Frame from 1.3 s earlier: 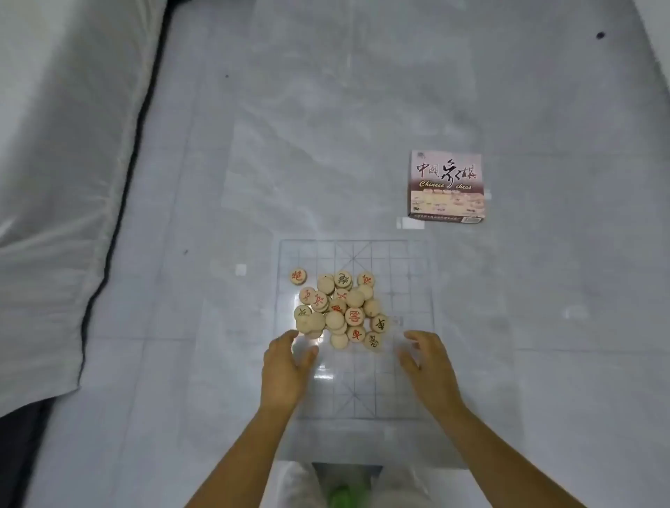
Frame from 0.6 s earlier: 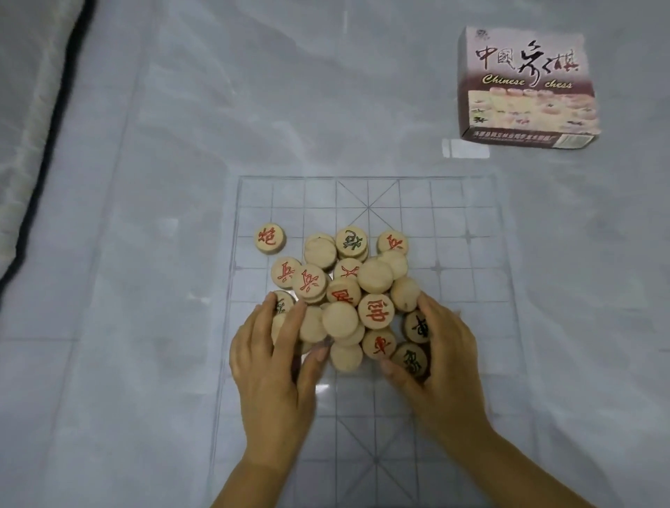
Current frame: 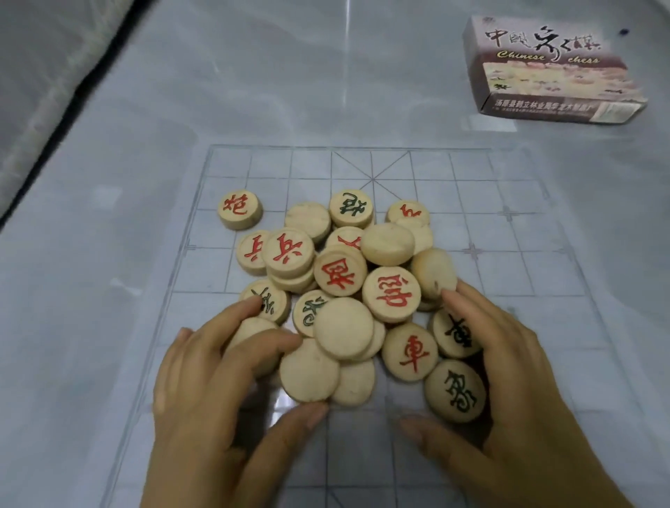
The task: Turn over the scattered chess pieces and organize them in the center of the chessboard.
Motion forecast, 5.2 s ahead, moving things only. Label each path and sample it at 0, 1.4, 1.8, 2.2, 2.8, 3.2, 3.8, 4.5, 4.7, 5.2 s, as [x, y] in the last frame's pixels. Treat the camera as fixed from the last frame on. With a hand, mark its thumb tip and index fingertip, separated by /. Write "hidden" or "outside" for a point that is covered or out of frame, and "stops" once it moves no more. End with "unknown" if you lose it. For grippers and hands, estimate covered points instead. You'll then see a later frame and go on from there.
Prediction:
red horse chess piece: [309, 371] [335, 497] [323, 469] [315, 470] stops
red chariot chess piece: [409, 352] outside outside stops
black soldier chess piece: [354, 381] [354, 381] [354, 381] [353, 410] [382, 471] outside stops
red horse chess piece: [254, 344] [254, 344] [254, 344] [273, 345] [257, 411] [251, 404] [260, 423] [271, 446] [271, 446] hidden
black horse chess piece: hidden [283, 378] [283, 378] [283, 378] [283, 378] [283, 378] [287, 372] [293, 406] [307, 406] [307, 406]
red chariot chess piece: [343, 327] [343, 327] [343, 327] [343, 327] [343, 327] [325, 318] [419, 400] [419, 448] stops
red general chess piece: [392, 292] [392, 292] [392, 292] [392, 292] [392, 292] [392, 292] [392, 292] [392, 292] [389, 298] [446, 374]
left hand: [337, 400]/[304, 330] outside/[346, 467] [308, 453]/[299, 499] [278, 383]/[250, 302] [262, 443]/[255, 394] [223, 401]/[223, 422] [309, 378]/[296, 302] [270, 355]/[286, 336] [269, 359]/[290, 336] [294, 369]/[294, 328]
right hand: [400, 406]/[430, 276] outside/[399, 424] [344, 450]/[357, 384] [329, 424]/[349, 395] [373, 401]/[367, 345] [323, 341]/[306, 289] [419, 363]/[414, 350] [401, 328]/[398, 263] [372, 310]/[368, 244] [414, 384]/[421, 294]

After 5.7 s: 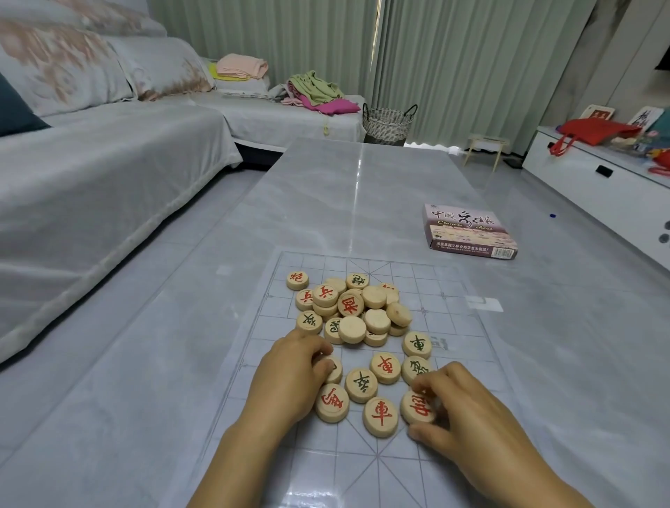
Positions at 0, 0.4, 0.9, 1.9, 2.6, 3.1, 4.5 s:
red soldier chess piece: [399, 314] [398, 313] [445, 353] hidden [450, 423] stops
red elephant chess piece: [351, 304] [351, 304] [351, 304] [351, 304] [454, 379] hidden [450, 390]
red elephant chess piece: [352, 329] [352, 329] [352, 329] [374, 320] [355, 346] [352, 342] [441, 359]
left hand: [329, 348]/[332, 333] [339, 356]/[334, 331] [342, 358]/[335, 330] [341, 361]/[333, 331] [332, 351]/[330, 336] [322, 347]/[327, 336] [316, 346]/[322, 339]
right hand: [396, 415]/[395, 367] [395, 320]/[399, 297] [446, 336]/[447, 339] [375, 308]/[374, 301] [442, 338]/[435, 333] [347, 336]/[354, 325] [435, 327]/[433, 311]

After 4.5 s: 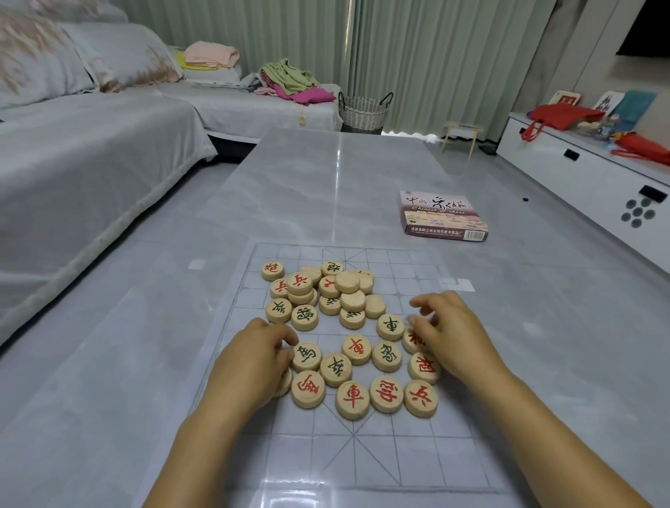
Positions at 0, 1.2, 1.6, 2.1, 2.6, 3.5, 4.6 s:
red cannon chess piece: [348, 282] [442, 332] [438, 344] hidden hidden hidden [439, 346]
black horse chess piece: [353, 300] [353, 300] [353, 300] [354, 298] [409, 318] hidden [409, 319]
red advisor chess piece: [363, 282] [363, 282] [363, 282] [363, 282] [363, 282] [363, 282] [448, 310]
left hand: [291, 334]/[298, 327] [300, 338]/[302, 328] [302, 337]/[303, 327] [305, 337]/[303, 323] [307, 339]/[304, 324] stops
right hand: [408, 309]/[407, 294] [435, 338]/[433, 311] [425, 330]/[425, 313] [352, 290]/[353, 281] [415, 304]/[413, 308] [367, 300]/[367, 296] [452, 294]/[444, 314]

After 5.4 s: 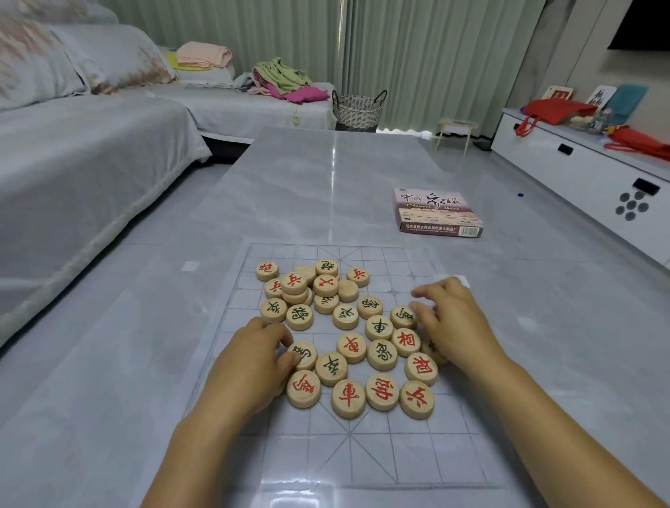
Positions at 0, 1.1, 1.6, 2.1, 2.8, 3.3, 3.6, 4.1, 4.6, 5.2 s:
red soldier chess piece: [294, 283] [331, 325] [328, 358] stops
black cannon chess piece: [295, 296] [315, 321] [316, 317] [323, 326] [313, 333] stops
red advisor chess piece: [326, 284] [326, 284] [326, 284] [326, 284] [323, 285] [347, 332] stops
black advisor chess piece: [348, 290] [348, 290] [348, 290] [348, 290] [348, 290] [348, 290] [348, 290] [341, 288] [334, 310] [334, 309]
left hand: [298, 339]/[294, 329] [297, 337]/[297, 312] [299, 337]/[296, 318] [298, 341]/[296, 328] stops
right hand: [410, 297]/[409, 283] [323, 338]/[319, 309] [314, 349]/[328, 327] [321, 312]/[319, 305] [319, 284]/[318, 264] [339, 342]/[332, 313] [345, 286]/[344, 274] [342, 276]/[344, 283] [334, 295]/[335, 291] [391, 255]/[382, 251]

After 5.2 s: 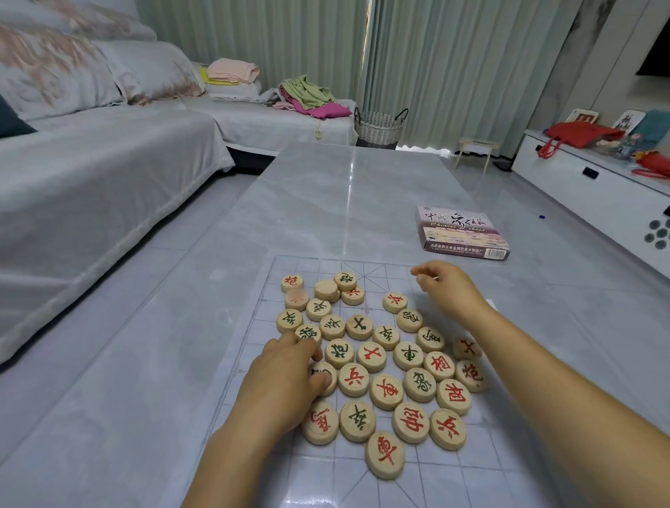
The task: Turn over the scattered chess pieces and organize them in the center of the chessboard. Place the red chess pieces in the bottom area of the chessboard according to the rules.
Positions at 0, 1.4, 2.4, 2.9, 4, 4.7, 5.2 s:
red horse chess piece: [319, 422] [319, 422] [319, 422] [319, 422] [331, 452] [467, 486] outside
red horse chess piece: hidden hidden [292, 397] [293, 395] [295, 434] [288, 439] [288, 439]
red general chess piece: [410, 422] [410, 422] [410, 422] [412, 421] [446, 436] [526, 433] [523, 437]
black soldier chess piece: [327, 289] [388, 296] stops
left hand: [329, 359]/[324, 341] [332, 357]/[327, 338] [296, 376]/[291, 369] [315, 406]/[308, 371] [336, 470]/[337, 421] [483, 503]/[446, 444] [416, 387]/[396, 342]
right hand: [418, 274]/[408, 270] [387, 285]/[390, 289] [475, 371]/[472, 362] [412, 440]/[404, 384] [427, 439]/[426, 388] [504, 434]/[510, 399] [444, 394]/[450, 366]

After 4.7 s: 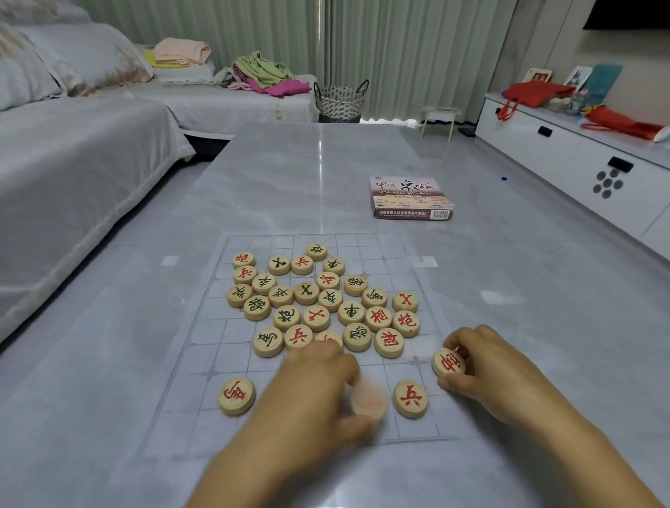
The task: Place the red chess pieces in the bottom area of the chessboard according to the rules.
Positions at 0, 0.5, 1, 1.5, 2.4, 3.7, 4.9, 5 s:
red horse chess piece: [367, 401] [408, 431] stops
red chariot chess piece: [325, 397] [325, 397] [325, 396] [325, 396] [348, 423] stops
black soldier chess piece: [307, 373] [307, 373] [307, 373] [307, 373] [307, 373] [307, 373] [312, 362] [306, 353]
red chariot chess piece: [329, 339] [331, 344] [368, 374] [378, 403] stops
red elephant chess piece: [389, 341] [390, 342] [452, 342] hidden hidden hidden hidden hidden
red elephant chess piece: [378, 318] [378, 318] [378, 318] [378, 318] [379, 316] [382, 366] stops
red cannon chess piece: [406, 323] [406, 323] [406, 323] [406, 323] hidden [411, 352] hidden hidden
red advisor chess piece: [316, 317] [316, 317] [316, 317] [316, 317] [316, 317] [320, 319] [340, 354] [340, 354]
left hand: [392, 417]/[370, 378] [350, 337]/[335, 301] [384, 364]/[378, 335] [342, 392]/[337, 357] [321, 325]/[314, 306] [322, 316]/[323, 288] [320, 358]/[314, 326] [313, 347]/[306, 319]
right hand: [429, 367]/[437, 338] [378, 340]/[385, 316] [435, 342]/[449, 326] [400, 318]/[411, 299] [371, 316]/[368, 282] [398, 307]/[393, 283] [350, 334]/[348, 306] [347, 329]/[348, 310]

